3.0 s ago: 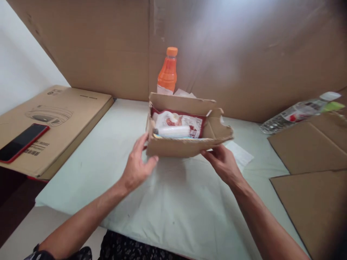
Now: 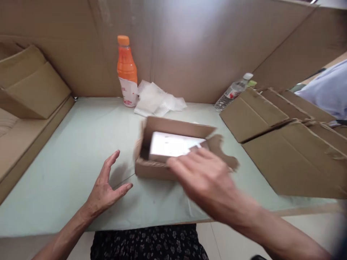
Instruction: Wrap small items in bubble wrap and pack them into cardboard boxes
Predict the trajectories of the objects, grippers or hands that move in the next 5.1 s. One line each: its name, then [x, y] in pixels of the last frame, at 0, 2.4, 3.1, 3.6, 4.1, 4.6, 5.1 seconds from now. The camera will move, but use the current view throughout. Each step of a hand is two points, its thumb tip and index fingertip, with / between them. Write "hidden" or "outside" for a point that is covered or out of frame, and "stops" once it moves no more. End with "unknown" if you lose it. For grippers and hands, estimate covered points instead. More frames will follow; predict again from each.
cardboard box with white carton: [179, 150] [127, 119] [124, 106] [127, 105] [129, 105] [126, 99] [126, 99]
long bubble wrap strip: [152, 100] [152, 100] [175, 105] [177, 113] [177, 113] [177, 113] [169, 122]
left hand: [129, 179]/[118, 153] [114, 141]/[106, 130] [117, 130]/[105, 120] [118, 128]/[106, 117] [116, 128]/[107, 119] [116, 125]/[103, 114] [122, 134]/[114, 120]
right hand: [182, 168]/[174, 176] [159, 124]/[151, 124] [180, 96]/[180, 96] unknown

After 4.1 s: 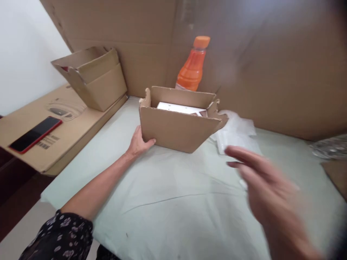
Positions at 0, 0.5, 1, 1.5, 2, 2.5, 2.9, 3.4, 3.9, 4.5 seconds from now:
cardboard box with white carton: [179, 120] [177, 112] stops
long bubble wrap strip: [236, 141] [236, 141] [237, 163] [187, 200] [186, 213] [190, 227] [199, 198] [194, 191] [188, 198] [188, 207]
left hand: [154, 139]/[148, 126] [155, 136]/[146, 120] [160, 151]/[157, 132] [179, 202]/[170, 178] [167, 220]/[171, 194] outside/[173, 255] [186, 213]/[185, 196] [172, 221]/[180, 203] [174, 223]/[181, 218] [172, 219]/[178, 208]

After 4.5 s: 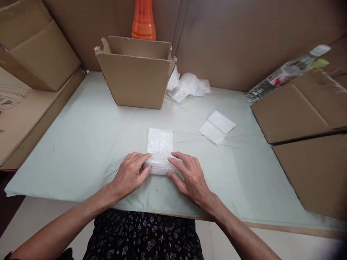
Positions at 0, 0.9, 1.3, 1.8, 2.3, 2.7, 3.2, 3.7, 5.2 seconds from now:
cardboard box with white carton: [137, 74] [137, 74] [137, 74] [144, 73] [134, 108] [122, 106] [131, 109] [146, 103] [124, 133]
long bubble wrap strip: [160, 152] [152, 161] [162, 162] [192, 140] [142, 118] [98, 99] [100, 97] [111, 86] [92, 113]
left hand: [149, 165]/[153, 156] [147, 166]/[139, 145] [148, 153]/[150, 131] [124, 69]/[129, 67] [92, 119]/[96, 111] [91, 121]/[85, 102] [102, 122]/[78, 96] [117, 120]/[111, 105] [89, 141]/[88, 127]
right hand: [169, 171]/[165, 162] [162, 166]/[157, 158] [166, 162]/[163, 159] [196, 142]/[197, 133] unknown

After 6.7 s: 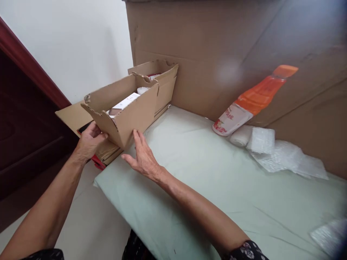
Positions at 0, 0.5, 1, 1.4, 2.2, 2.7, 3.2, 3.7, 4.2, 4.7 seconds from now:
cardboard box with white carton: [124, 112] [118, 106] stops
smartphone in red case: [84, 129] [90, 128] [95, 127] [94, 126] [172, 181] [196, 181] [194, 183] [197, 184] [196, 184] [198, 187]
left hand: [111, 135]/[106, 124] [105, 126]/[101, 118] [99, 133]/[96, 124] [97, 134]/[93, 119] [165, 183]/[157, 170] [182, 164]/[190, 166] [184, 165]/[187, 166] [186, 166]/[188, 170] [183, 166]/[186, 169] [192, 176]/[187, 172]
right hand: [122, 155]/[133, 129] [121, 150]/[125, 126] [159, 163]/[155, 151] [169, 169]/[165, 161] [176, 213]/[175, 180] [209, 205]/[205, 178] [200, 202]/[202, 180] [202, 204]/[206, 182] [202, 203]/[205, 181] [212, 205]/[202, 183]

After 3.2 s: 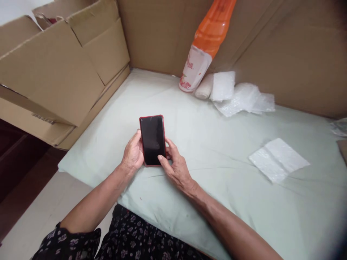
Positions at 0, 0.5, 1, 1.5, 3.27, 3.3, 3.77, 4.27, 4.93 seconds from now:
cardboard box with white carton: [46, 76] [46, 76] [46, 76] [46, 76] [46, 76] [46, 76] [36, 74] [103, 91] [103, 91]
smartphone in red case: [153, 141] [154, 140] [151, 140] [153, 143] [18, 116] [18, 116] [18, 116] [18, 116] hidden
left hand: [142, 127]/[149, 128] [144, 127]/[149, 131] [143, 129]/[147, 131] [147, 135]/[146, 133] [45, 123]/outside [50, 125]/outside [49, 103]/outside unknown
right hand: [160, 156]/[163, 137] [162, 156]/[167, 137] [161, 156]/[167, 137] [165, 154]/[162, 139] [159, 167]/[154, 152] [159, 167]/[153, 153] [159, 169]/[153, 155] [158, 172]/[150, 159] outside

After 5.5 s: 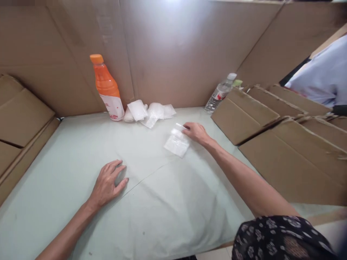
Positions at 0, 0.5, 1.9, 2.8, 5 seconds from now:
cardboard box with red snack packets: [243, 116] [234, 115] [108, 136] [110, 133] [108, 138]
small creased bubble wrap sheet: [178, 141] [158, 109] [158, 109] [192, 73] [161, 155]
right hand: [182, 127]/[180, 126] [223, 99]/[236, 93] [157, 143]/[148, 139] [196, 80]/[191, 78] unknown

